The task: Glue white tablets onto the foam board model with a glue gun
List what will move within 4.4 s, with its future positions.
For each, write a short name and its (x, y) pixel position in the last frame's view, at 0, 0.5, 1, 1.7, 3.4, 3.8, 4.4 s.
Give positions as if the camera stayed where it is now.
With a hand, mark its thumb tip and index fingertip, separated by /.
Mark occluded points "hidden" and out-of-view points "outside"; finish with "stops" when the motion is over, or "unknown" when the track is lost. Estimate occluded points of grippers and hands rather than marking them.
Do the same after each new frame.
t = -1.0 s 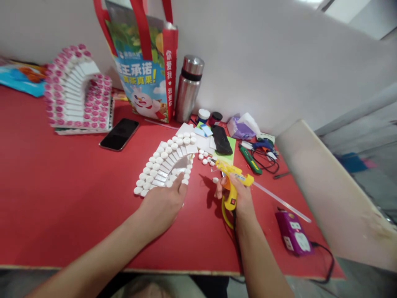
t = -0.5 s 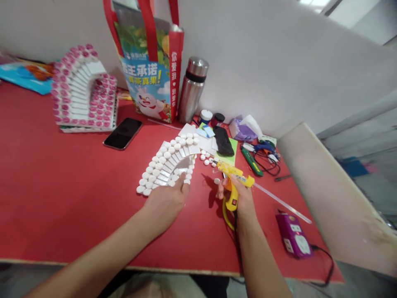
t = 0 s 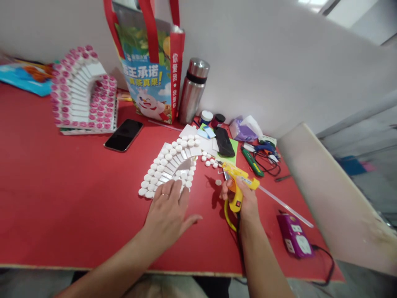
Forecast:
white foam board staircase model: (171, 167) (170, 166) (169, 163) (179, 166) stops
yellow glue gun: (239, 179) (241, 179) (244, 180) (252, 180) (265, 180) stops
left hand: (195, 210)/(185, 188) (182, 198)/(181, 185) (168, 196)/(174, 184) (170, 196)/(177, 189) (294, 294)/(260, 278) (287, 264)/(299, 261) (216, 192)/(217, 192)
right hand: (236, 176)/(229, 185) (238, 177)/(230, 185) (241, 177)/(233, 185) (249, 177)/(240, 184) (263, 177)/(252, 183) stops

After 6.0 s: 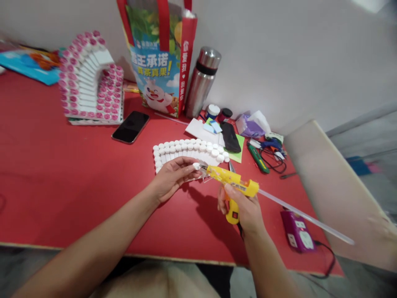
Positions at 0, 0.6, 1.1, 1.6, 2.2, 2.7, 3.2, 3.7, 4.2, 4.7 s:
yellow glue gun: (233, 182) (233, 182) (234, 184) (234, 182) (235, 183) (240, 184) (257, 177) (262, 177) stops
round white tablet: (197, 166) (196, 165) (197, 165) (197, 166) (198, 166) (191, 159) (189, 168) (190, 168) stops
left hand: (198, 167)/(197, 163) (198, 167)/(196, 162) (197, 167)/(197, 162) (199, 167)/(199, 163) (199, 168)/(199, 163) (191, 161)/(189, 156) (189, 169)/(192, 167) (191, 170)/(191, 173) (190, 170)/(189, 176) (186, 172)/(192, 174)
right hand: (225, 183)/(223, 200) (223, 182)/(223, 204) (224, 184)/(225, 204) (225, 184)/(227, 204) (227, 184)/(225, 203) (231, 185)/(228, 201) (258, 174)/(246, 190) (264, 176)/(251, 191) stops

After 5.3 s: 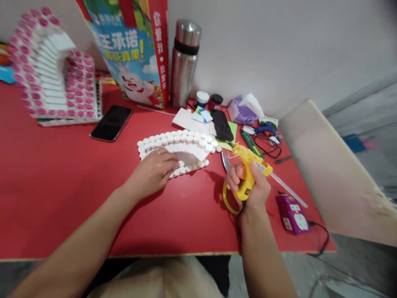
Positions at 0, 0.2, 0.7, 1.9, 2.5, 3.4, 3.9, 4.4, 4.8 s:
yellow glue gun: (251, 162) (250, 163) (254, 164) (268, 165) (275, 165) (230, 177) (218, 179) stops
round white tablet: (219, 149) (219, 149) (219, 149) (219, 149) (205, 153) (175, 163) (178, 165) stops
left hand: (172, 166)/(180, 168) (169, 165)/(179, 164) (167, 168)/(181, 167) (213, 184)/(213, 185) (230, 150)/(227, 155) (174, 165)/(176, 159) (176, 167)/(179, 162) stops
right hand: (252, 162)/(240, 177) (252, 162)/(240, 176) (256, 162)/(243, 177) (272, 161)/(254, 173) (289, 162)/(264, 171) (233, 179)/(213, 186) (215, 179)/(205, 194) (212, 180)/(205, 198) (210, 179)/(206, 201)

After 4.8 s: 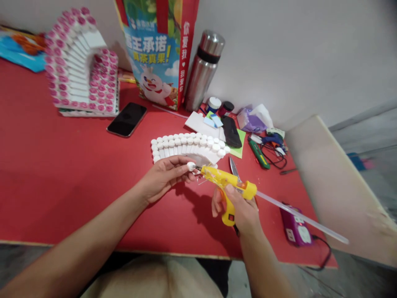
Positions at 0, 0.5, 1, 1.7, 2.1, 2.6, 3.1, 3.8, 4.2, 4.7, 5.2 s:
yellow glue gun: (229, 184) (230, 183) (230, 183) (234, 187) (254, 178) (268, 179) (274, 183) stops
round white tablet: (191, 166) (190, 166) (191, 166) (188, 162) (178, 153) (205, 170) (196, 166) (196, 172) hidden hidden hidden
left hand: (192, 167)/(194, 163) (193, 166)/(193, 163) (192, 168)/(195, 163) (190, 163)/(189, 160) (181, 156)/(178, 149) (201, 169)/(206, 166) (194, 165)/(196, 161) (194, 171)/(202, 165) (194, 175)/(204, 170) (191, 176)/(206, 161) (188, 174)/(205, 159)
right hand: (225, 183)/(218, 204) (225, 183)/(221, 206) (225, 180)/(221, 205) (232, 184)/(221, 202) (257, 174)/(236, 185) (273, 173)/(250, 178) (269, 177)/(264, 184) (267, 202)/(274, 197) (259, 208)/(261, 200) (198, 179)/(197, 174) (191, 174)/(193, 173)

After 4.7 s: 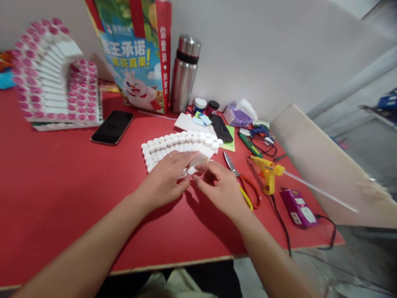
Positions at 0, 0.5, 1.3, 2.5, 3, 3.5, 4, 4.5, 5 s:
white foam board staircase model: (177, 150) (177, 150) (182, 155) (182, 156) (183, 155) (182, 155) (182, 155) (183, 151) (184, 152)
left hand: (188, 173)/(201, 155) (185, 173)/(199, 154) (165, 143)/(164, 135) (164, 145)/(163, 142) (164, 145)/(163, 143) (164, 145)/(163, 143) (159, 142)/(163, 137) (177, 171)/(188, 158) (175, 169)/(185, 159)
right hand: (196, 175)/(194, 171) (188, 173)/(189, 171) (190, 156)/(193, 156) (191, 165)/(189, 159) (179, 173)/(185, 156) (176, 171)/(182, 157) (191, 168)/(190, 158) (211, 167)/(204, 167) (222, 158)/(216, 157)

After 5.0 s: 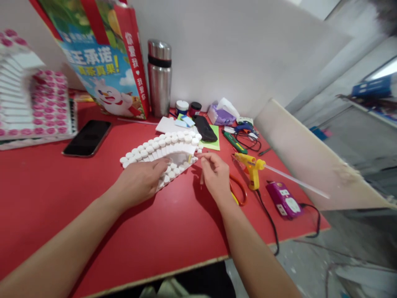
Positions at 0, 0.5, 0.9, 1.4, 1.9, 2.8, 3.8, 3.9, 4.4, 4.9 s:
white foam board staircase model: (164, 156) (163, 154) (161, 155) (155, 160) stops
yellow glue gun: (251, 166) (251, 166) (251, 166) (251, 166) (251, 166) (251, 166) (251, 177) (235, 184) (223, 188) (221, 185)
round white tablet: hidden hidden hidden hidden hidden (207, 188) (171, 176) (174, 177) (171, 172) (172, 174)
left hand: (156, 174)/(167, 163) (170, 185)/(168, 184) (147, 175)/(154, 175) (199, 223)/(192, 226) (216, 212)/(207, 218) (210, 188)/(211, 183) (170, 178)/(172, 173) (172, 178)/(174, 174) (170, 173)/(174, 171) (170, 173)/(175, 172)
right hand: (201, 158)/(197, 158) (194, 165)/(191, 162) (188, 173)/(183, 172) (209, 153)/(205, 148) (204, 156)/(202, 154) (247, 185)/(247, 180) (235, 184)/(229, 184) (222, 194)/(219, 198) (211, 197)/(213, 208) (209, 195)/(213, 211)

